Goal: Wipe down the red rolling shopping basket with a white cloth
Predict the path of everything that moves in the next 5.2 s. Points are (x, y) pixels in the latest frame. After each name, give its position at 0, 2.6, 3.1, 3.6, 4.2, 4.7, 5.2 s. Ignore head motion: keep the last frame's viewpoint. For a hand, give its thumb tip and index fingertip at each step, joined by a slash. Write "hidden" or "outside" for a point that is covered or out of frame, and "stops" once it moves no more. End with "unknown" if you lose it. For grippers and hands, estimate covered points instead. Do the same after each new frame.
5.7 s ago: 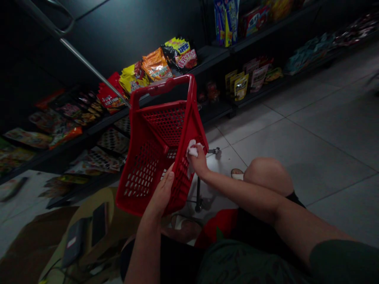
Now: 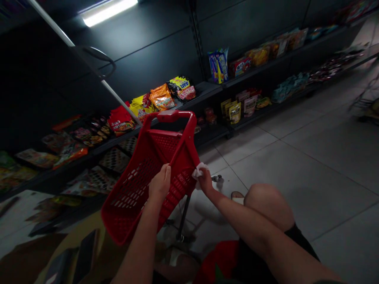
red rolling shopping basket: (153, 172) (158, 172) (157, 172) (155, 174) (149, 176) (144, 186) (139, 196)
white cloth: (199, 170) (198, 170) (199, 173) (200, 175) (193, 159) (178, 177) (165, 179)
left hand: (169, 167)/(170, 165) (165, 175)/(167, 172) (165, 175)/(166, 173) (164, 176)/(165, 173) (163, 177)/(166, 175) (158, 184)/(166, 180) (151, 197)/(160, 191)

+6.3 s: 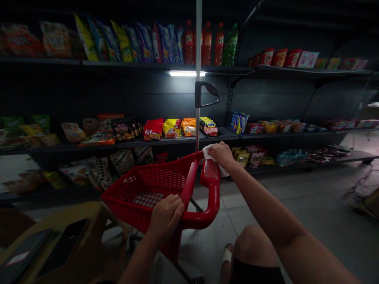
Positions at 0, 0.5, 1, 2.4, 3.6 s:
red rolling shopping basket: (166, 193) (163, 193) (163, 193) (178, 185) (183, 184)
white cloth: (209, 152) (182, 197) (187, 182) hidden (202, 197)
left hand: (182, 202)/(181, 213) (172, 205)/(178, 208) (171, 204)/(175, 212) (176, 195)/(173, 206) (180, 195)/(177, 206)
right hand: (206, 152)/(208, 153) (183, 198)/(177, 196) (181, 192)/(179, 192) unknown

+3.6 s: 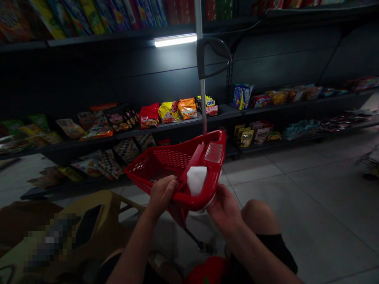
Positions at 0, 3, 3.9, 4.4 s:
red rolling shopping basket: (178, 170) (180, 169) (180, 162) (180, 166)
white cloth: (197, 181) (189, 226) (175, 221) hidden
left hand: (174, 180)/(173, 191) (176, 172)/(178, 183) (169, 170)/(171, 181) (167, 173)/(167, 184)
right hand: (212, 181)/(208, 178) (186, 214)/(180, 206) (185, 198)/(183, 191) unknown

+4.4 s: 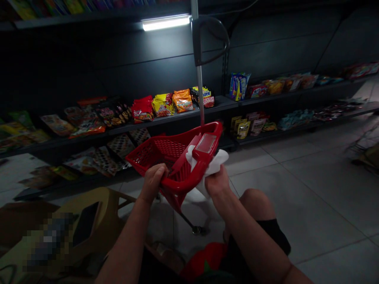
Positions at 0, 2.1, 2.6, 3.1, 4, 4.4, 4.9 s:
red rolling shopping basket: (176, 159) (175, 165) (176, 166) (182, 165) (185, 164) (181, 163) (176, 164)
white cloth: hidden (217, 164) (212, 158) (212, 174) (229, 158) (235, 151) (205, 162)
left hand: (163, 167)/(164, 178) (149, 186)/(151, 189) (148, 184)/(152, 186) (150, 183)/(152, 189) (156, 181)/(157, 187) (152, 183)/(153, 189) (150, 182)/(151, 188)

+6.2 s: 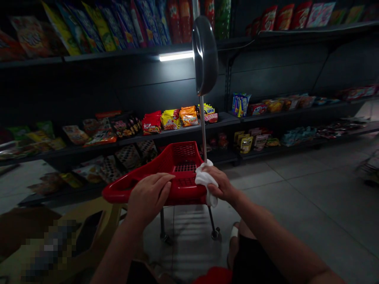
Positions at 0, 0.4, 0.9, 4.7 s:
white cloth: (206, 180) (221, 153) (198, 170) (202, 186)
left hand: (171, 182)/(175, 177) (165, 184)/(172, 179) (160, 187)/(168, 181) (170, 192)/(170, 187)
right hand: (207, 187)/(200, 179) (226, 154)/(219, 144) (200, 159)/(198, 152) (195, 196)/(197, 182)

